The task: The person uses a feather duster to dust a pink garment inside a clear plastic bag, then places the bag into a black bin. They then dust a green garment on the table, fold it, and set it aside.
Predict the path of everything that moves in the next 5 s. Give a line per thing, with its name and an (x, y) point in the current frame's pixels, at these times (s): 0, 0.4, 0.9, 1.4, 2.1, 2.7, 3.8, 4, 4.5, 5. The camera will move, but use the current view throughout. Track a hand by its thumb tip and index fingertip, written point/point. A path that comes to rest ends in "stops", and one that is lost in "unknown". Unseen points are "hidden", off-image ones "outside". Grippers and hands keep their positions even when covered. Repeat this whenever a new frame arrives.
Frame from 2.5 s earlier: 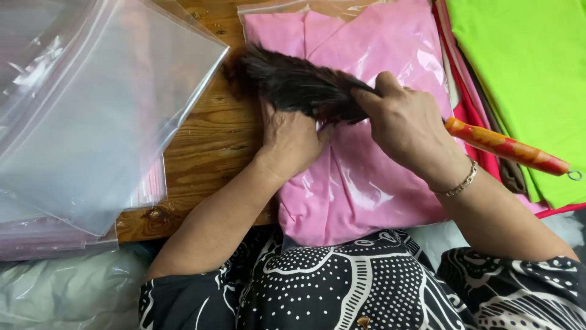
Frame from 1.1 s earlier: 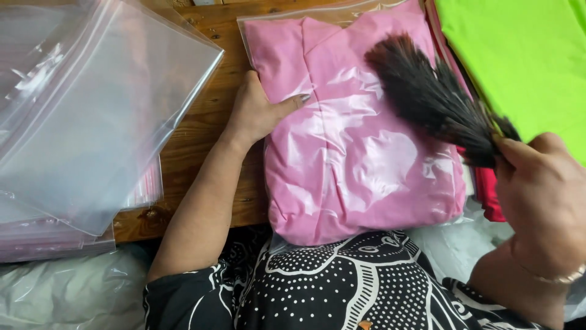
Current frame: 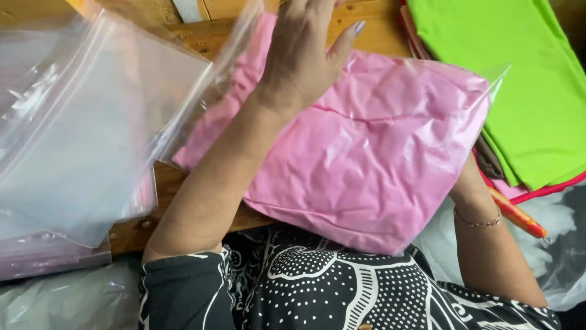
feather duster with orange handle: (508, 209) (488, 98) (425, 116) (392, 99) (428, 67) (325, 141) (324, 140) (377, 60) (421, 89) (409, 123)
pink garment in clear plastic bag: (343, 138) (332, 119) (337, 98) (344, 105) (338, 106) (348, 101) (342, 98) (339, 100) (342, 100) (344, 100)
right hand: (404, 132)/(414, 136) (480, 114)/(492, 114) (450, 131)/(444, 111) (406, 129)/(407, 121) (425, 103)/(426, 98) (360, 158)/(355, 147) (348, 165)/(340, 146) (382, 84)/(380, 81) (427, 118)/(424, 102) (418, 158)/(426, 141)

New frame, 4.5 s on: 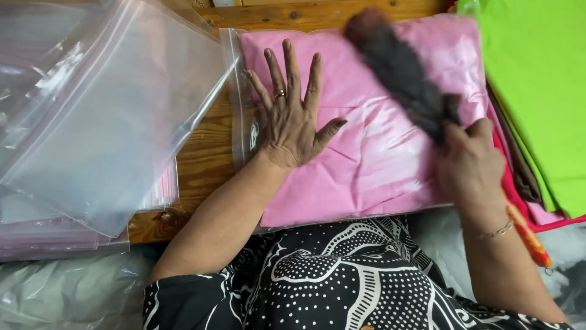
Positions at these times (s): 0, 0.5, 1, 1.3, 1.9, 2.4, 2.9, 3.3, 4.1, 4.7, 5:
feather duster with orange handle: (438, 115) (423, 146) (382, 157) (447, 136) (368, 147) (456, 97) (436, 131) (385, 163) (462, 92) (398, 138) (406, 126)
left hand: (341, 123)/(316, 58) (336, 118)/(306, 58) (327, 116)/(296, 50) (327, 109)/(298, 48) (337, 115)/(310, 46) (344, 110)/(318, 57) (335, 108)/(306, 103) (336, 115)/(298, 50) (336, 111)/(298, 55) (337, 109)/(301, 54) (338, 110)/(299, 60)
right hand: (443, 143)/(439, 127) (431, 182)/(440, 165) (401, 183)/(399, 167) (449, 167)/(444, 147) (378, 171)/(380, 153) (460, 112)/(464, 83) (462, 157)/(466, 152) (435, 206)/(410, 162) (478, 129)/(483, 98) (430, 164)/(431, 160) (426, 148)/(440, 151)

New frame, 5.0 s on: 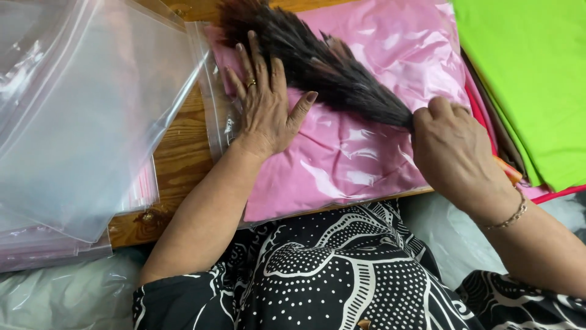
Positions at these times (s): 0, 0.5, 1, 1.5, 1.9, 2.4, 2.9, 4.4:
feather duster with orange handle: (386, 107) (378, 130) (346, 151) (359, 149) (372, 133) (394, 128) (408, 104) (419, 103)
pink garment in clear plastic bag: (341, 108) (343, 108) (347, 108) (341, 108) (338, 107) (321, 115) (309, 102) (323, 107)
left hand: (315, 95)/(272, 46) (307, 100)/(257, 34) (299, 96)/(246, 34) (306, 98)/(260, 35) (320, 106)/(286, 67) (293, 81)/(270, 61) (298, 72)/(266, 15) (317, 122)/(255, 89)
right hand: (407, 129)/(422, 131) (428, 162)/(401, 123) (395, 183)/(368, 144) (404, 182)/(380, 146) (424, 164)/(405, 126) (439, 157)/(426, 123) (441, 139)/(432, 105) (447, 132)/(438, 102)

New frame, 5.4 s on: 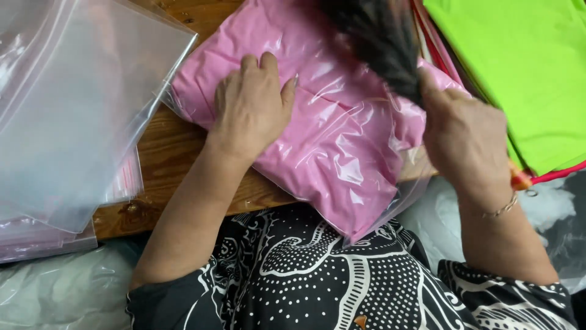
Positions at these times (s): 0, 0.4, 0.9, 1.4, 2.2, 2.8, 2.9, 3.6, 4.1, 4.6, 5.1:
feather duster with orange handle: (405, 75) (456, 82) (377, 104) (346, 126) (443, 68) (407, 49) (379, 59) (365, 105) (423, 87) (447, 63) (421, 92)
pink garment in clear plastic bag: (316, 105) (303, 97) (326, 79) (329, 83) (325, 85) (323, 83) (325, 84) (326, 82) (323, 86) (309, 100) (312, 101)
left hand: (301, 86)/(275, 65) (308, 78)/(262, 40) (295, 90)/(262, 40) (295, 91)/(270, 47) (299, 94)/(269, 49) (305, 95)/(266, 43) (308, 95)/(256, 39) (280, 89)/(225, 31) (308, 99)/(275, 50) (278, 115)/(254, 87) (284, 60)/(255, 22)
right hand: (429, 99)/(418, 72) (469, 107)/(467, 81) (418, 153)/(397, 108) (399, 159)/(371, 119) (465, 107)/(449, 70) (435, 76)/(411, 45) (420, 98)/(394, 61) (415, 144)/(391, 105) (445, 131)/(436, 94) (468, 106)/(462, 70) (451, 132)/(438, 98)

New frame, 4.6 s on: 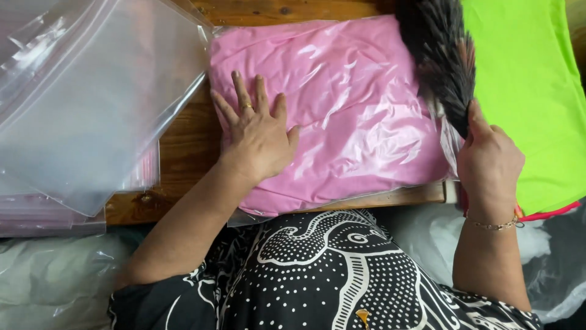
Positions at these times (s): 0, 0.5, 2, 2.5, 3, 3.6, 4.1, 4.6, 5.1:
feather duster with orange handle: (458, 96) (431, 118) (433, 82) (445, 103) stops
pink garment in clear plastic bag: (330, 112) (329, 114) (274, 104) (288, 84) (311, 89) (318, 101) (321, 115) (320, 123) (328, 118)
left hand: (299, 122)/(278, 93) (309, 72)/(287, 34) (247, 35)/(200, 15) (211, 37)/(178, 11) (309, 98)/(286, 53) (308, 123)/(297, 84) (335, 42)/(322, 7) (328, 57)/(315, 23) (327, 62)/(317, 12)
right hand: (473, 137)/(470, 104) (456, 159)/(446, 126) (402, 116)/(427, 87) (360, 67)/(363, 34) (339, 108)/(355, 64) (347, 128)/(355, 99) (343, 46)/(358, 11) (340, 57)/(352, 24) (355, 72)/(378, 24)

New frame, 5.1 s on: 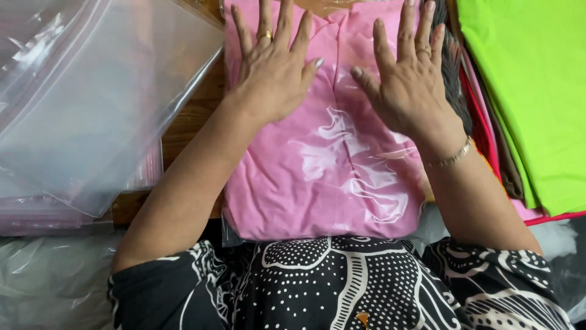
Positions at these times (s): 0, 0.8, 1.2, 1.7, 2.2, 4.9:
pink garment in clear plastic bag: (325, 119) (324, 118) (336, 90) (330, 95) (328, 99) (29, 259)
left hand: (321, 63)/(309, 11) (276, 115)/(247, 104) (275, 76)/(264, 45) (266, 119)/(244, 86) (294, 114)/(247, 51) unknown
right hand: (350, 72)/(373, 20) (399, 144)/(425, 112) (403, 99)/(419, 75) (401, 165)/(411, 147) (414, 141)/(441, 102) (66, 190)/(20, 157)

